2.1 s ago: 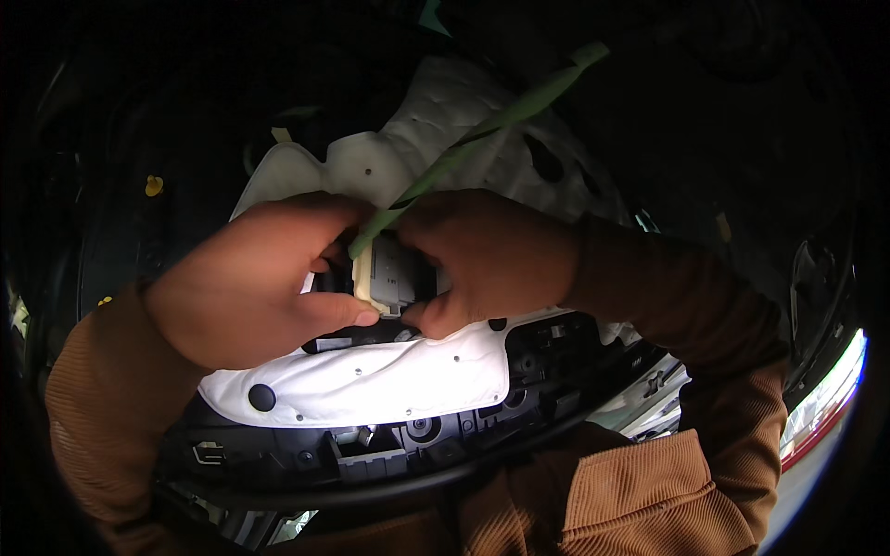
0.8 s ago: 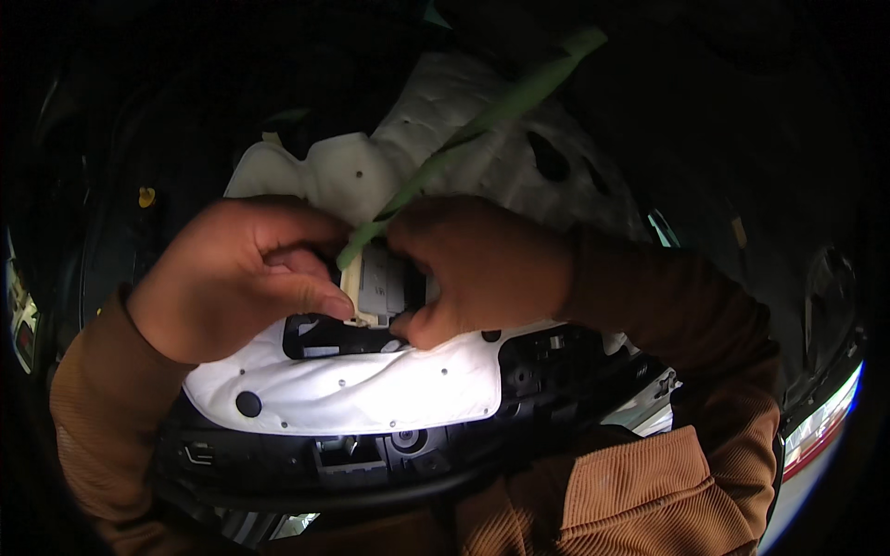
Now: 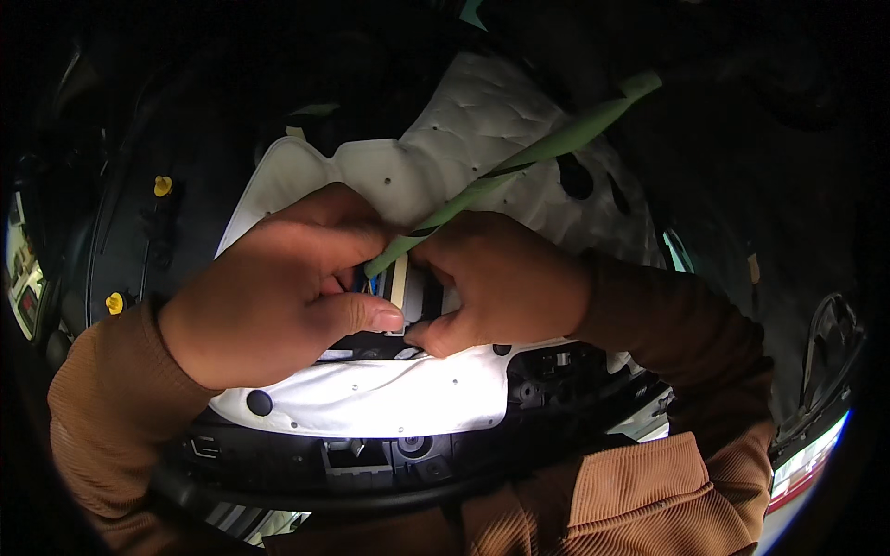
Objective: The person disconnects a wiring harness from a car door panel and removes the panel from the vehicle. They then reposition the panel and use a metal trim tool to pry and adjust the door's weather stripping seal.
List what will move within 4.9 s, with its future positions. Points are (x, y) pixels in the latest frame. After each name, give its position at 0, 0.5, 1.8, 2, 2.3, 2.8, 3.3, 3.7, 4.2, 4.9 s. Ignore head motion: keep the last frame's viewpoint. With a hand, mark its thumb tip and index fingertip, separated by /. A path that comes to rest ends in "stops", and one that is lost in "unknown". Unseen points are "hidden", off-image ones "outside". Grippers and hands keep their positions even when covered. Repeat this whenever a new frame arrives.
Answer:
black door trim panel with white padding: (417, 382) (421, 378) (432, 382) (433, 381) (420, 372) (404, 373) (400, 368) (397, 366) (411, 393) (444, 392)
green-wrapped wiring harness with blue connector: (466, 197) (466, 193) (448, 176) (451, 167) (441, 164) (447, 185) (455, 172) (463, 177) (456, 194) (446, 184)
left hand: (399, 330)/(389, 275) (387, 348)/(382, 274) (352, 279)/(353, 245) (348, 273)/(343, 239) (344, 259)/(349, 229) (357, 259)/(348, 232) (374, 252)/(355, 232) (362, 271)/(354, 243) (367, 287)/(340, 264) (328, 292)/(348, 250)
right hand: (430, 339)/(427, 273) (404, 302)/(411, 253) (448, 331)/(426, 279) (451, 328)/(428, 276) (455, 325)/(428, 274) (450, 324)/(421, 282) (449, 329)/(427, 309) (445, 325)/(428, 306) (387, 351)/(377, 236) (401, 351)/(406, 254)

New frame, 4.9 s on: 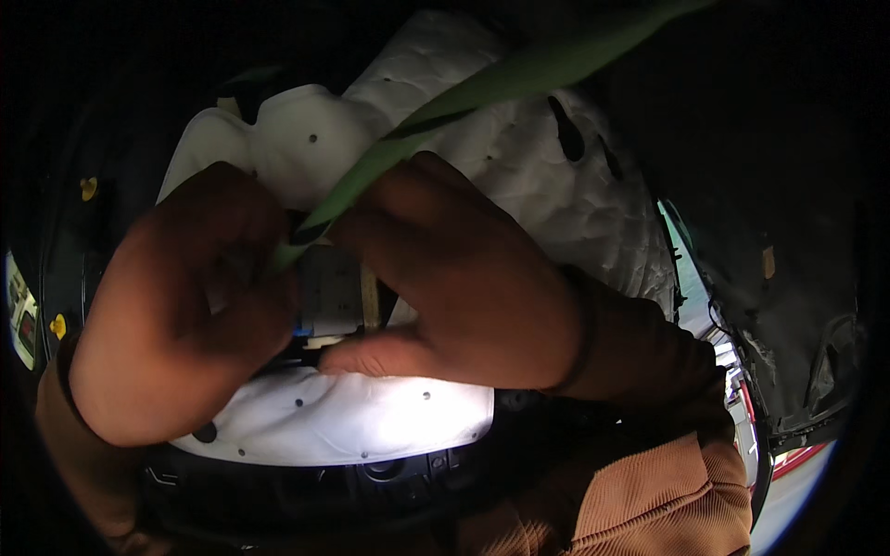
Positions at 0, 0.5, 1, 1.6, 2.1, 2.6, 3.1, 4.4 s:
black door trim panel with white padding: (396, 400) (386, 396) (384, 395) (399, 394) (380, 371) (378, 385) (380, 402) (209, 323)
green-wrapped wiring harness with blue connector: (389, 153) (428, 176) (439, 169) (449, 167) (422, 163) (426, 166) (417, 188) (284, 258)
left hand: (260, 291)/(275, 242) (327, 274)/(336, 204) (300, 285)/(320, 249) (311, 297)/(338, 256) (330, 275)/(312, 249) (332, 284)/(308, 258) (333, 297)/(304, 272) (206, 516)/(212, 523)
right hand: (352, 350)/(349, 239) (374, 342)/(390, 255) (387, 346)/(396, 255) (397, 347)/(411, 260) (413, 331)/(376, 220) (407, 337)/(385, 227) (378, 366)/(356, 240) (356, 312)/(334, 263)

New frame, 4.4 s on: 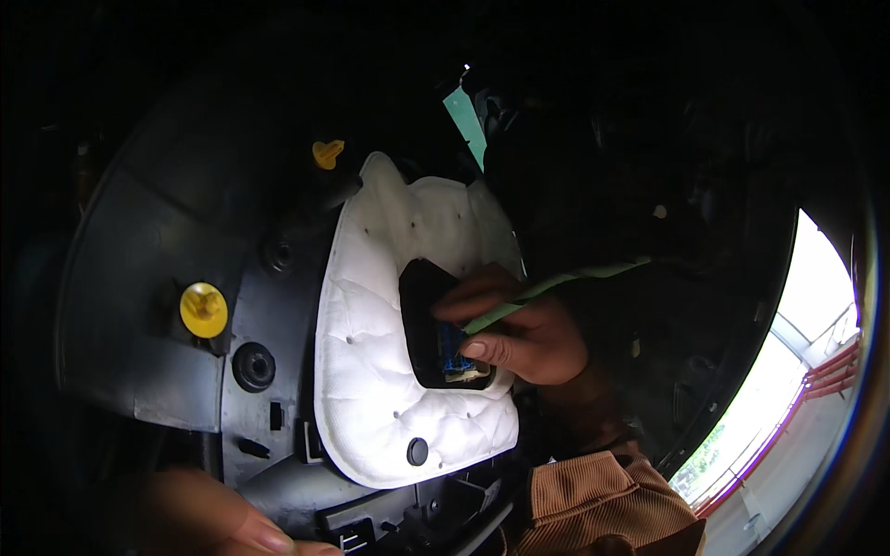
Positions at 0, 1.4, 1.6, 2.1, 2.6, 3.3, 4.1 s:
black door trim panel with white padding: (369, 341) (368, 325) (392, 303) (375, 329) (379, 334) (398, 260) (381, 234)
green-wrapped wiring harness with blue connector: (512, 307) (515, 308) (612, 279) stops
left hand: (375, 533)/(372, 543) outside outside outside outside outside outside
right hand: (467, 349)/(448, 321) (524, 364)/(521, 328) (483, 347)/(459, 307) (480, 387)/(449, 319) (454, 371)/(458, 309) (508, 344)/(517, 331) (516, 353)/(516, 327)

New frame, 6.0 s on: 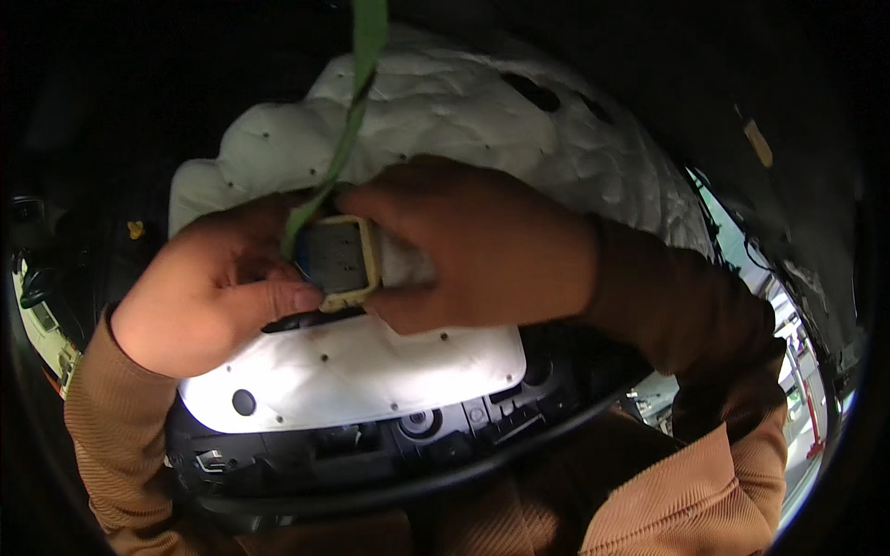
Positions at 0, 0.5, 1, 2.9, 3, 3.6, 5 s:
black door trim panel with white padding: (410, 354) (397, 341) (385, 363) (378, 367) (377, 372) (368, 353) (413, 260)
green-wrapped wiring harness with blue connector: (348, 136) (338, 140) (344, 155) (299, 126) (296, 129) hidden hidden
left hand: (319, 299)/(320, 233) (283, 289)/(307, 225) (323, 331)/(310, 234) (233, 233)/(243, 260) (211, 230)/(227, 243) (325, 509)/(292, 463) (327, 450)/(272, 413)
right hand: (388, 306)/(364, 212) (452, 312)/(437, 283) (346, 306)/(351, 225) (360, 340)/(337, 247) (361, 334)/(332, 232) (468, 280)/(431, 171) (614, 332)/(628, 309)

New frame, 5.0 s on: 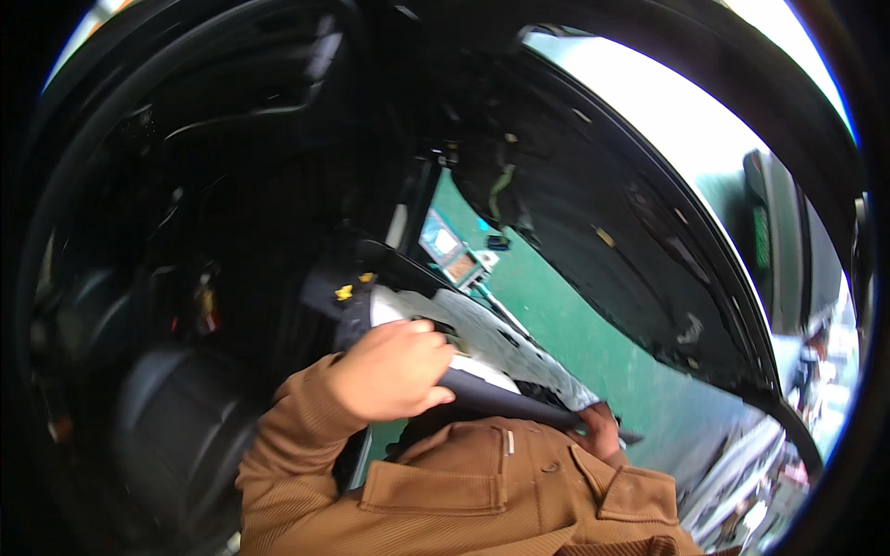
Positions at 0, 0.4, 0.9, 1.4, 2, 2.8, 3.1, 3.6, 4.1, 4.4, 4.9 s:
black door trim panel with white padding: (473, 354) (472, 361) (518, 384) (442, 472) outside hidden hidden outside hidden hidden outside
black rear car door: hidden (170, 496) (170, 496) (170, 496) (170, 496) (167, 488) (177, 508) (356, 512) (485, 505) (492, 521) (525, 507)
left hand: (450, 396)/(436, 364) (438, 384)/(423, 358) (475, 412)/(447, 383) (520, 494)/(505, 474) outside unknown
right hand: (569, 435)/(576, 416) (578, 440)/(584, 424) (590, 420)/(593, 400) (557, 456)/(551, 439) outside outside outside unknown

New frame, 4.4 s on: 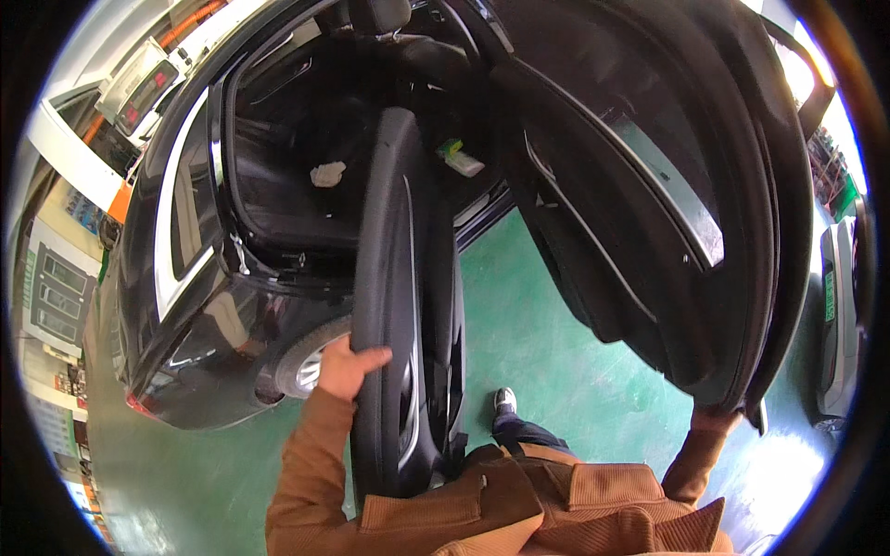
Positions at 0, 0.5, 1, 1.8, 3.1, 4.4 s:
black door trim panel with white padding: (403, 313) (413, 173) (405, 108) (374, 160) hidden hidden
black rear car door: (640, 222) (657, 218) (653, 213) (648, 221) (555, 191) (418, 92)
left hand: (388, 352)/(384, 337) (378, 124)/(377, 125) (370, 63)/(364, 79) (319, 149)/(314, 167) (306, 147)/(332, 105) (523, 254)/(523, 248)
right hand: (750, 383)/(741, 358) (759, 382)/(754, 360) (756, 388)/(755, 376) (783, 397)/(784, 389) (649, 438)/(667, 438) (570, 437)/(561, 441)

